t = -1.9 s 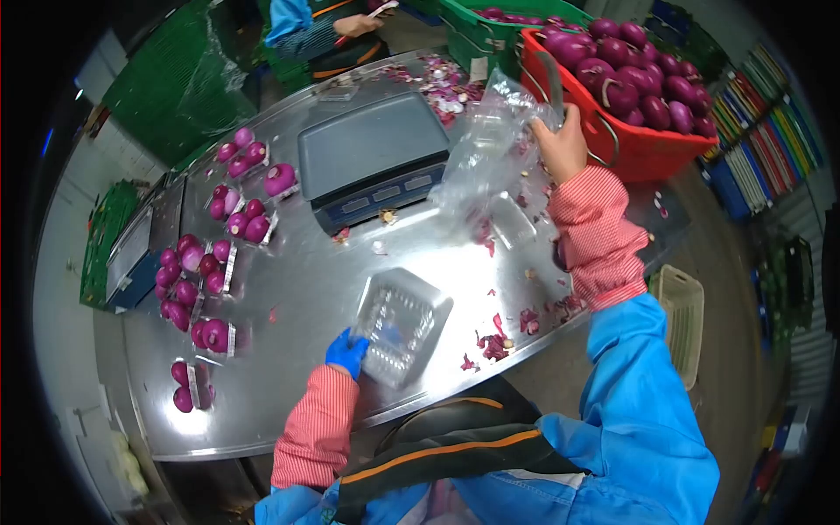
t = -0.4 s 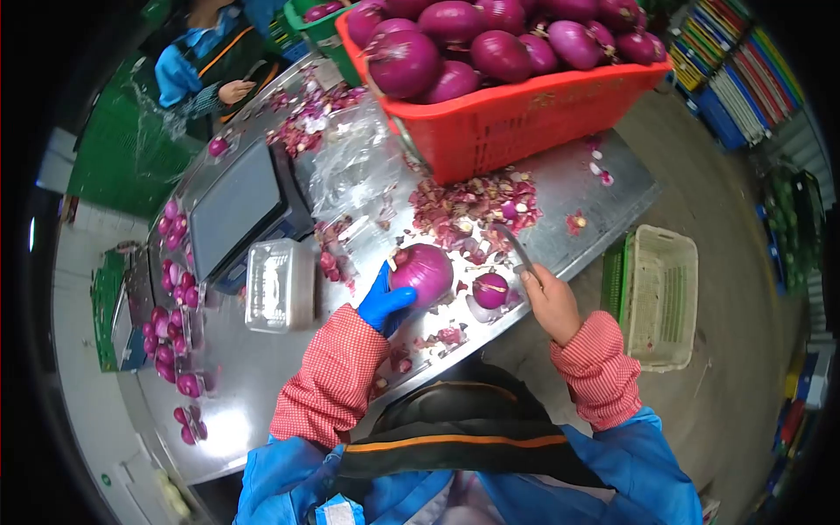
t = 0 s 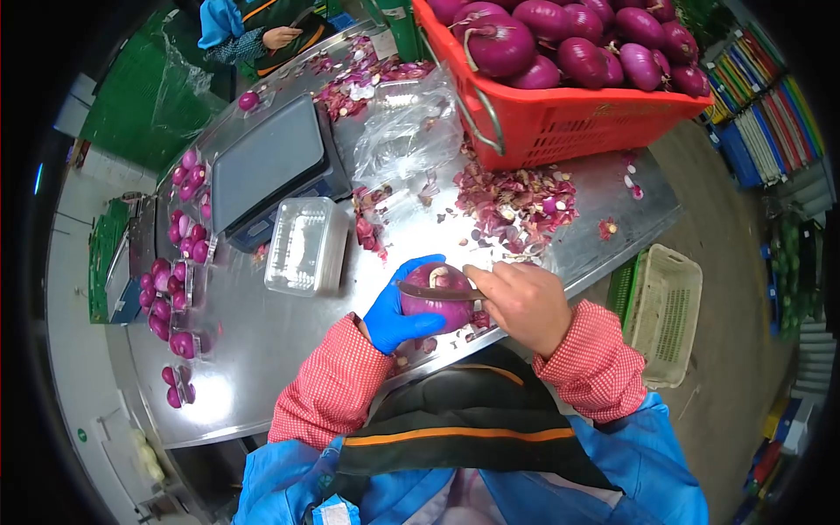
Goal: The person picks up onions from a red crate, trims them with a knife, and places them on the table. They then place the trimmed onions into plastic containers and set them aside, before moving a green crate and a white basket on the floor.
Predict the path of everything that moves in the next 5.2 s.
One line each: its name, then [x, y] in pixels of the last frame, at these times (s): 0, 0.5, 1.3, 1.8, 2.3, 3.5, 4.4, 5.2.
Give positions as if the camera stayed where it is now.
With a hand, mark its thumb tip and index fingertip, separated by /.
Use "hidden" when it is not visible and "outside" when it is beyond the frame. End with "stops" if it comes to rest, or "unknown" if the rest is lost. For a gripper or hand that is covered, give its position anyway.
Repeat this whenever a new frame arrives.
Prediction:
curved knife: [446, 293] [438, 282] [469, 301] [446, 330] [483, 317] [488, 265] [470, 262] [489, 268]
large pale purple onion: [437, 298] [430, 317] [419, 308] [441, 340] [452, 345] [462, 307] [428, 304] [428, 304]
red onion: [499, 46] [499, 46] [499, 46] [499, 46] [499, 46] [499, 46] [503, 45] [457, 260]
clear plastic container: hidden hidden hidden hidden hidden [393, 221] [427, 293] hidden
left hand: [440, 325]/[438, 259] [438, 349]/[429, 276] [418, 325]/[414, 263] [426, 351]/[442, 297] [443, 364]/[455, 298] [426, 257]/[410, 231] [476, 121]/[495, 32] [428, 240]/[476, 228]
right hand: [490, 296]/[475, 273] [480, 295]/[471, 271] [481, 308]/[480, 291] [485, 321]/[474, 300] [508, 309]/[497, 292] [496, 290]/[464, 289] [460, 290]/[476, 263] [525, 280]/[523, 253]

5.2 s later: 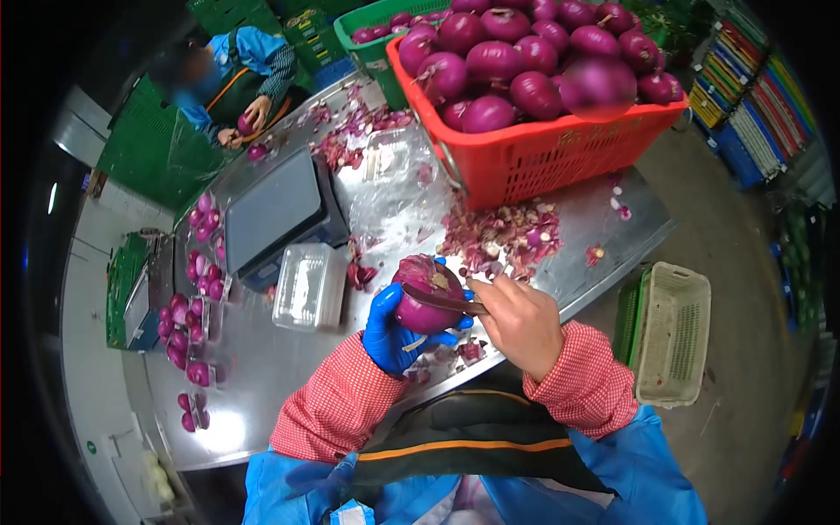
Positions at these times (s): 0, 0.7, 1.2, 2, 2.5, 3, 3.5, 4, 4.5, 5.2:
curved knife: [449, 302] [499, 284] [445, 286] [442, 335] [484, 311] [498, 298] [454, 271] [429, 280] [323, 356] [325, 359]
large pale purple onion: [399, 336] [399, 336] [399, 336] [399, 336] [399, 336] [399, 336] [399, 336] [377, 360] [276, 408] [294, 411]
red onion: [428, 297] [412, 330] [418, 310] [440, 346] [439, 344] [423, 323] [430, 308] [428, 324] [321, 387] [327, 389]
clear plastic container: hidden hidden hidden hidden hidden hidden [422, 341] [429, 347] [323, 399] [330, 403]
left hand: [389, 280]/[440, 267] [376, 324]/[422, 289] [446, 341]/[388, 265] [431, 371]/[441, 309] [443, 378]/[439, 307] [437, 348]/[410, 292] [386, 340]/[376, 322] [379, 350]/[381, 348] [286, 391]/[288, 387] [314, 380]/[318, 372]
right hand: [485, 311]/[478, 287] [510, 307]/[503, 285] [445, 329]/[453, 287] [486, 332]/[477, 316] [497, 331]/[495, 308] [475, 338]/[479, 339] [467, 295]/[469, 280] [439, 300]/[448, 298] [332, 373]/[339, 371] [329, 377]/[333, 373]

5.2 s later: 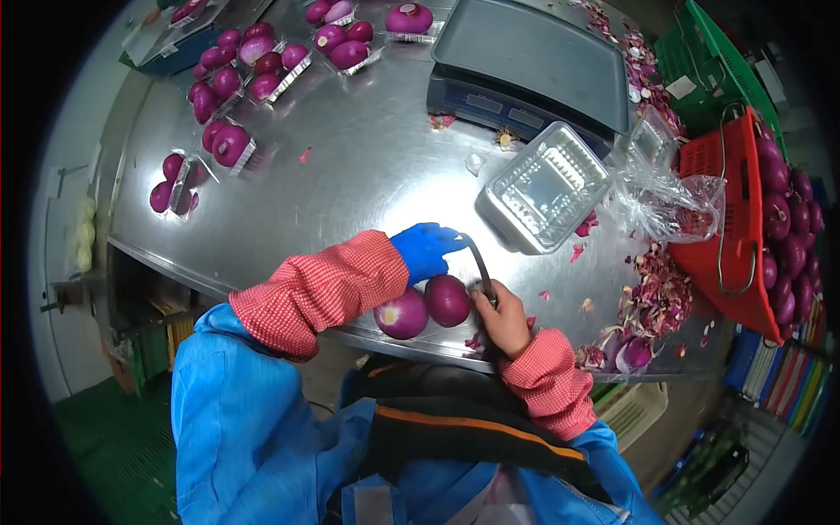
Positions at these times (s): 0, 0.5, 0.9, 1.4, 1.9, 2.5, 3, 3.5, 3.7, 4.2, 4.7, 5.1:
curved knife: [482, 269] [480, 290] [471, 266] [497, 217] [522, 208] [686, 293] [654, 351] [698, 356] [746, 349] [717, 358] [698, 346] [683, 353]
stack of clear plastic containers: [545, 186] [545, 186] [545, 186] [553, 181] [566, 176] [629, 239] stops
large pale purple onion: [400, 312] [400, 309] [284, 219] [250, 184] stops
red onion: [448, 299] [446, 295] [316, 194] [265, 148] stops
dark red onion: hidden hidden hidden hidden hidden hidden hidden [828, 283] [805, 361] [751, 382] [722, 369] [711, 384]
clear plastic container: [423, 308] [420, 305] [299, 215] [267, 173] stops
clear plastic container: hidden hidden hidden [568, 178] [575, 169] [699, 242] [629, 319] stops
left hand: [433, 273]/[441, 267] [381, 280]/[383, 264] [256, 202]/[245, 186] [339, 180]/[331, 141] [446, 180]/[459, 143] [536, 102]/[544, 66] [795, 244]/[819, 253] [799, 244]/[817, 214] [775, 330]/[791, 280] [705, 382]/[735, 322] [697, 368]/[691, 321] [680, 399]/[696, 344]
right hand: [476, 295]/[475, 289] [475, 315]/[476, 310] [471, 280]/[478, 255] [547, 242]/[546, 237] [560, 232]/[564, 224] [694, 296]/[702, 300] [653, 362]/[672, 346] [696, 366]/[696, 359] [735, 371]/[740, 361] [712, 364]/[720, 348] [686, 368]/[701, 346] [690, 359]/[703, 348]

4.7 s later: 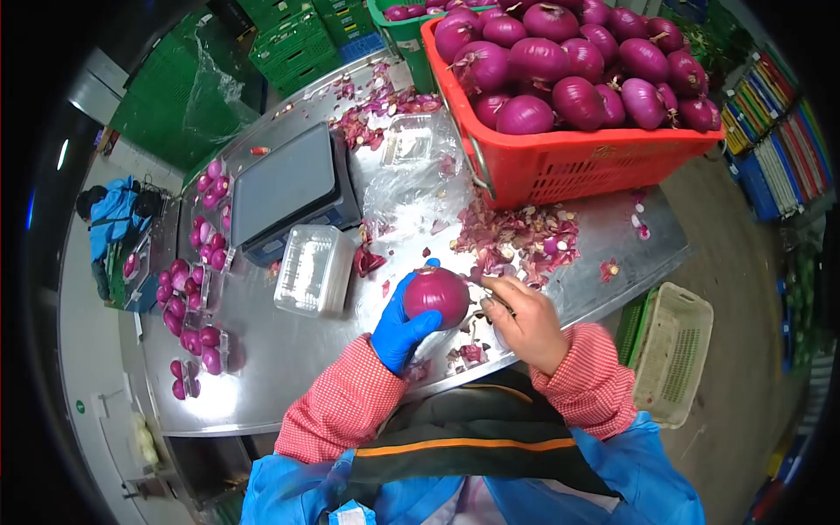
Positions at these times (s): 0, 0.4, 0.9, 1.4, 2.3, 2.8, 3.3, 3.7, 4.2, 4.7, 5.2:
curved knife: [475, 283] [451, 306] [494, 282] [529, 281] [468, 288] [530, 264] [533, 250] [505, 277] [501, 291] [492, 263] [464, 276]
dark red onion: [436, 298] [450, 323] [415, 314] stops
red onion: [538, 60] [538, 60] [538, 60] [547, 65] [452, 280] [458, 314] [492, 279] [470, 294] [470, 315] [462, 303] [387, 295]
left hand: [437, 316]/[437, 270] [453, 358]/[455, 288] [423, 338]/[410, 287] [540, 85]/[571, 41] [470, 303]/[440, 239] [472, 337]/[459, 269] [474, 288]/[482, 272] [473, 319]/[472, 262] [465, 339]/[477, 282] [475, 329]/[459, 265] [387, 299]/[365, 282]
right hand: [482, 314]/[482, 279] [496, 299]/[487, 279] [508, 297]/[506, 284] [542, 298]/[541, 286] [510, 305]/[513, 289] [547, 284]/[546, 273] [520, 285]/[515, 269] [520, 298]/[522, 282] [528, 296]/[523, 272] [483, 308]/[486, 297] [470, 301]/[471, 292]

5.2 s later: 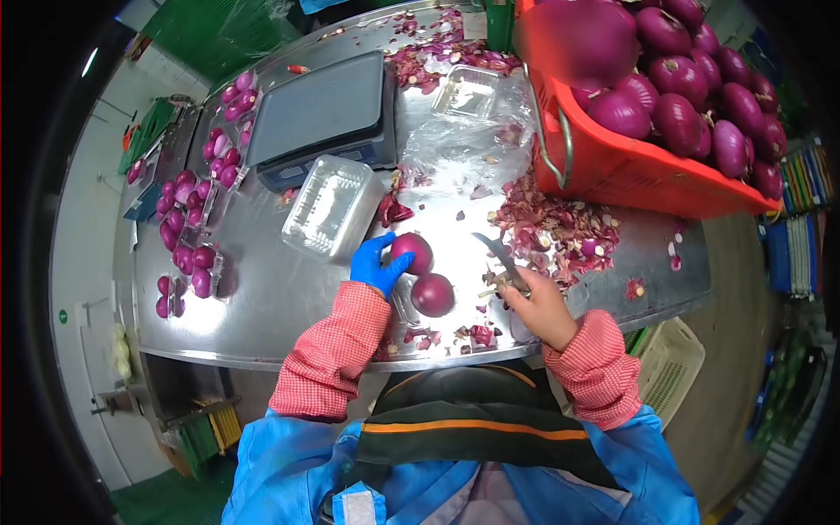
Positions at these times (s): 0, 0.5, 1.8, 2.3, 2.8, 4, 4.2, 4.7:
curved knife: [503, 259] [440, 247] [275, 265] [324, 253] [399, 314] [575, 252] [526, 261] [586, 264]
stack of clear plastic containers: [332, 209] [332, 209] [311, 203] [334, 205] stops
dark red onion: [432, 294] [426, 305] [202, 230] [218, 224] stops
red onion: [409, 253] [426, 260] [227, 230] [240, 219] stops
red onion: hidden hidden hidden hidden hidden [575, 220] [549, 263] [563, 285]
clear plastic container: [420, 286] [407, 294] [227, 219] [239, 219] stops
clear plastic container: hidden hidden [290, 200] [330, 199] [393, 284] [454, 307] stops
clear plastic container: hidden hidden hidden [387, 165] [421, 204] stops
left hand: [408, 259]/[387, 234] [392, 302]/[386, 304] [228, 225]/[214, 206] [300, 198]/[302, 188] [296, 184]/[292, 169] [544, 231]/[541, 159] [525, 286]/[519, 195] [531, 298]/[529, 222]
right hand: [503, 288]/[505, 277] [443, 279]/[451, 276] [311, 258]/[312, 255] [350, 255]/[356, 235] [434, 297]/[437, 291] [593, 280]/[604, 253] [568, 284]/[579, 254] [595, 289]/[612, 257]

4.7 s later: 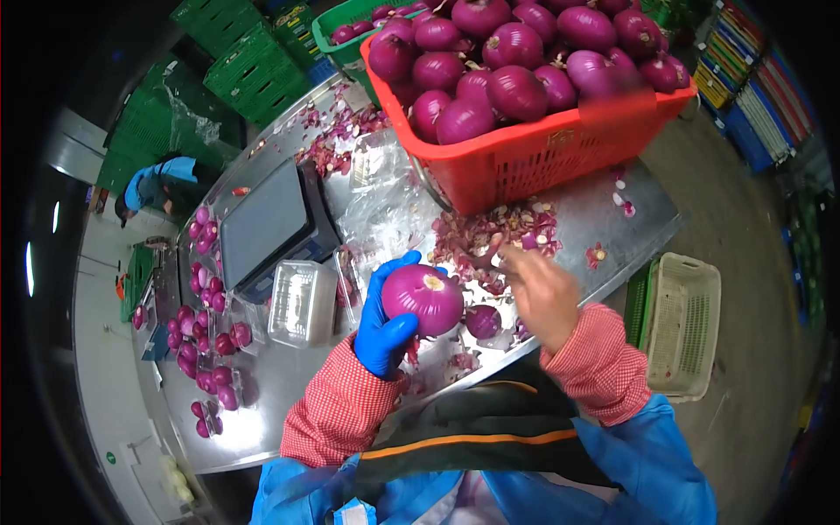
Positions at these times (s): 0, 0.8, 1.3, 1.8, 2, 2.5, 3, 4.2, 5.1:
curved knife: [488, 265] [447, 309] [475, 293] [463, 341] [495, 274] [482, 283] [510, 278] [444, 273] [440, 298]
red onion: [421, 301] [432, 307] [440, 315] [430, 319] [379, 331] [399, 356] [412, 357] [412, 357] hidden
red onion: [392, 56] [392, 56] [392, 56] [392, 56] [392, 56] [392, 56] [392, 56] [414, 306] [435, 314]
left hand: [411, 319]/[410, 258] [444, 331]/[433, 269] [444, 347]/[444, 281] [453, 347]/[428, 287] [407, 351]/[377, 301] [416, 377]/[394, 337] [388, 136]/[359, 92] [437, 330]/[410, 266] [448, 345]/[436, 280]
right hand: [511, 282]/[508, 248] [489, 303]/[482, 284] [491, 304]/[488, 267] [459, 340]/[466, 329] [490, 307]/[493, 293] [493, 304]/[503, 285] [519, 296]/[523, 276] [478, 278]/[469, 258] [482, 302]/[475, 287]

